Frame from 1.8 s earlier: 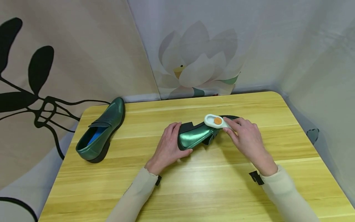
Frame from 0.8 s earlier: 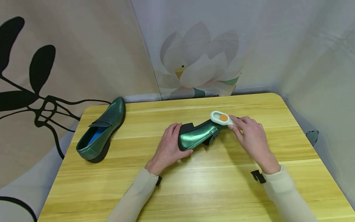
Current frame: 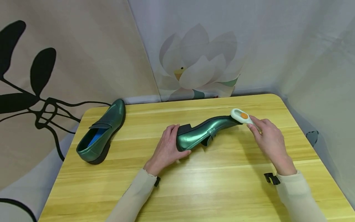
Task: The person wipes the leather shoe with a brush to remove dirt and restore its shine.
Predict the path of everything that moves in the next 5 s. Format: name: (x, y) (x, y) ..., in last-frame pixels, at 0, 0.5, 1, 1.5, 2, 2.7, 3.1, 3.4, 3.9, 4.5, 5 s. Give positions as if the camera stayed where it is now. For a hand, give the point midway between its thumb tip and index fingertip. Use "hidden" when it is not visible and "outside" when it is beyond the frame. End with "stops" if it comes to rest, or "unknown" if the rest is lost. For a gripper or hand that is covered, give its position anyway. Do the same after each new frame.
white shoe brush with orange button: (243, 117) (238, 117) (214, 123) (243, 117) (253, 120) (227, 121) (223, 123) (248, 118) (242, 118) (253, 119) (253, 119)
right hand: (245, 121) (240, 122) (218, 127) (244, 122) (255, 124) (229, 126) (226, 127) (250, 124) (245, 122) (256, 124) (256, 123)

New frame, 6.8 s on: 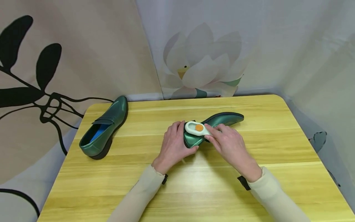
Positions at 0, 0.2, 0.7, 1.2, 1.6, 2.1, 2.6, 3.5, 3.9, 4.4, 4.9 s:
white shoe brush with orange button: (199, 129) (203, 126) (238, 113) (212, 128) (209, 127) (230, 115) (249, 112) (222, 113) (201, 125) (221, 116) (219, 119)
right hand: (203, 131) (206, 129) (239, 118) (212, 131) (210, 130) (230, 119) (250, 117) (223, 117) (202, 128) (221, 121) (221, 123)

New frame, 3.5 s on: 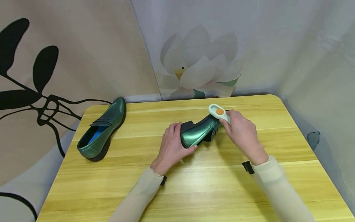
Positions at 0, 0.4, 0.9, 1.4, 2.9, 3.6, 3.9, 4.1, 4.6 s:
green leather loafer: (206, 128) (207, 128) (205, 127) (202, 125) (194, 118) stops
white shoe brush with orange button: (220, 113) (198, 125) (218, 116) (217, 119) (241, 111) (239, 111) (238, 111) stops
left hand: (186, 134) (186, 134) (184, 133) (181, 131) (175, 122) (175, 118) (189, 118) (188, 119) (185, 119)
right hand: (220, 117) (200, 129) (218, 121) (219, 123) (240, 115) (238, 116) (236, 117) stops

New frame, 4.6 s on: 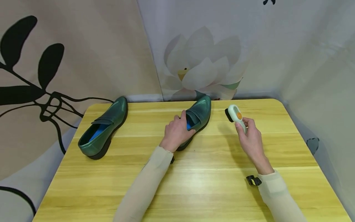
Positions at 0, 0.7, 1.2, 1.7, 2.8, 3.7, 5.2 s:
green leather loafer: (194, 121) (154, 119) (146, 122) stops
green leather loafer: (104, 128) (104, 128) (104, 128) (104, 128) (105, 127) (121, 98) (200, 132)
white shoe brush with orange button: (237, 116) (232, 114) (230, 115) (229, 115) (228, 117) (229, 116) (239, 121)
left hand: (186, 120) (146, 122) (137, 122) (129, 115) (103, 126) (113, 100) (195, 129)
right hand: (236, 121) (230, 120) (229, 120) (229, 120) (227, 122) (228, 121) (238, 127)

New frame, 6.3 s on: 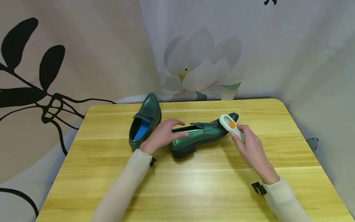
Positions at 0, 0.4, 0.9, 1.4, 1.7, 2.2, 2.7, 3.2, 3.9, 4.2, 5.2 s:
green leather loafer: (201, 134) (201, 133) (201, 130) stops
white shoe brush with orange button: (231, 125) (230, 125) (220, 125) (194, 141) (199, 137) (191, 146) (221, 129) (208, 131) (201, 129) (191, 140) (212, 124)
left hand: (184, 130) (182, 131) (184, 125) (183, 126) (181, 125) stops
right hand: (230, 130) (229, 129) (220, 129) (195, 143) (200, 140) (194, 147) (221, 133) (209, 135) (199, 135) (193, 142) (211, 128)

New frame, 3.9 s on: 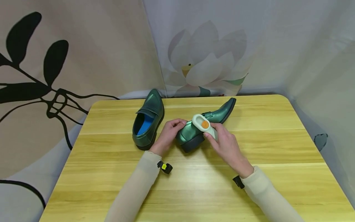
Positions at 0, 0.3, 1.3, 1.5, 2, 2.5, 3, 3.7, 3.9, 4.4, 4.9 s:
green leather loafer: (204, 125) (203, 125) (204, 125) (204, 125) (203, 125) (203, 125) (203, 124) (203, 125) (206, 127) (209, 132) (210, 134)
white shoe brush with orange button: (204, 125) (195, 136) (215, 120) (212, 123) (212, 125) (217, 124) (200, 137) (222, 127) (218, 131) (233, 122) (250, 114)
right hand: (203, 131) (196, 139) (214, 124) (211, 127) (211, 129) (217, 128) (201, 141) (223, 130) (219, 135) (234, 127) (248, 118)

